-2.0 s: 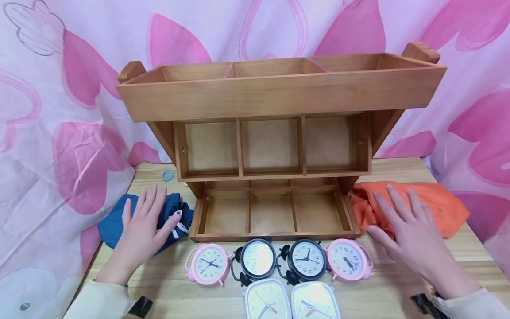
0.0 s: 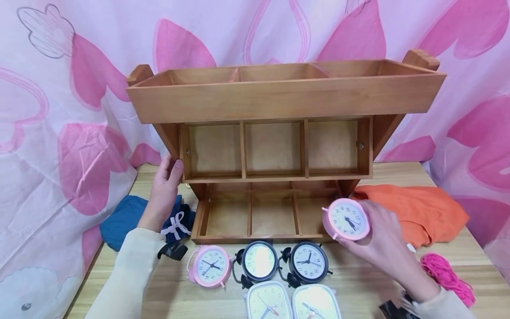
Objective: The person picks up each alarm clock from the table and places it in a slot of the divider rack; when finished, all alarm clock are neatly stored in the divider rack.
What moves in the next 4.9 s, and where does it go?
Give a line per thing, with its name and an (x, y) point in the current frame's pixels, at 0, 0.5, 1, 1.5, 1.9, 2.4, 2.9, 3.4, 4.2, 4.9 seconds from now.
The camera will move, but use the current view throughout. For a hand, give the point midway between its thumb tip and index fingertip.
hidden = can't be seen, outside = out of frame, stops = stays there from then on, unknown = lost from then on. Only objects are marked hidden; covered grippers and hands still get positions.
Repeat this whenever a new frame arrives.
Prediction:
pink twin-bell alarm clock: (347, 221) (322, 211) (318, 211) stops
white square alarm clock: (316, 307) (316, 307) (316, 307) (316, 307) (316, 307) (315, 308) (316, 308) (313, 248) (272, 210) (272, 214)
right hand: (349, 224) (325, 215) (326, 213) (332, 255) (318, 303) (312, 306) (317, 310) (314, 251) (272, 209) (276, 213)

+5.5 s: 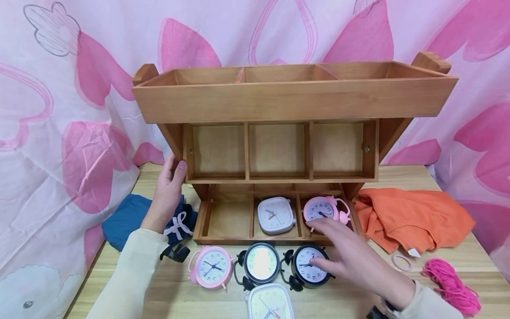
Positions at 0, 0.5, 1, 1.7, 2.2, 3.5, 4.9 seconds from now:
black twin-bell alarm clock: (310, 264) (310, 264) (312, 267) (316, 269) (306, 240) (228, 212) (231, 216)
right hand: (310, 242) (322, 266) (317, 267) (317, 272) (309, 242) (228, 210) (271, 264)

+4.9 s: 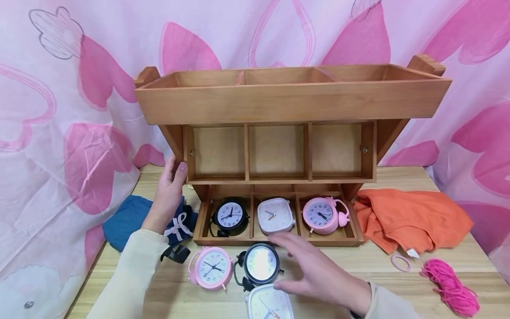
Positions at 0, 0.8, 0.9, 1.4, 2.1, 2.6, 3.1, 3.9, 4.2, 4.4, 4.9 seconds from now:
white square alarm clock: (270, 308) (272, 309) (272, 309) (272, 310) (343, 171) (339, 154) (340, 153) stops
right hand: (270, 263) (275, 306) (273, 308) (272, 311) (351, 176) (347, 156) (348, 159) (271, 255) (263, 268) stops

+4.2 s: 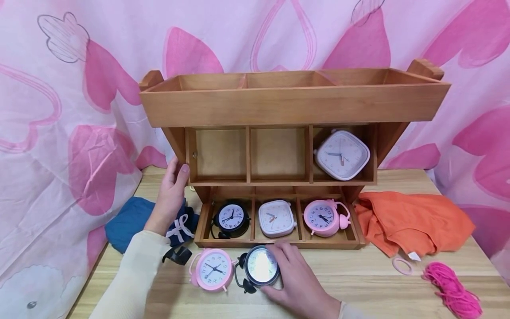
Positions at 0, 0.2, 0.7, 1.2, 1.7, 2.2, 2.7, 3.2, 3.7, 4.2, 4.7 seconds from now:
black twin-bell alarm clock: (261, 266) (260, 267) (261, 270) (272, 238) (282, 155) (285, 155) (282, 159) stops
right hand: (264, 269) (261, 271) (261, 272) (273, 240) (286, 156) (286, 156) (285, 162) (257, 202) (222, 272) (211, 273) (221, 269)

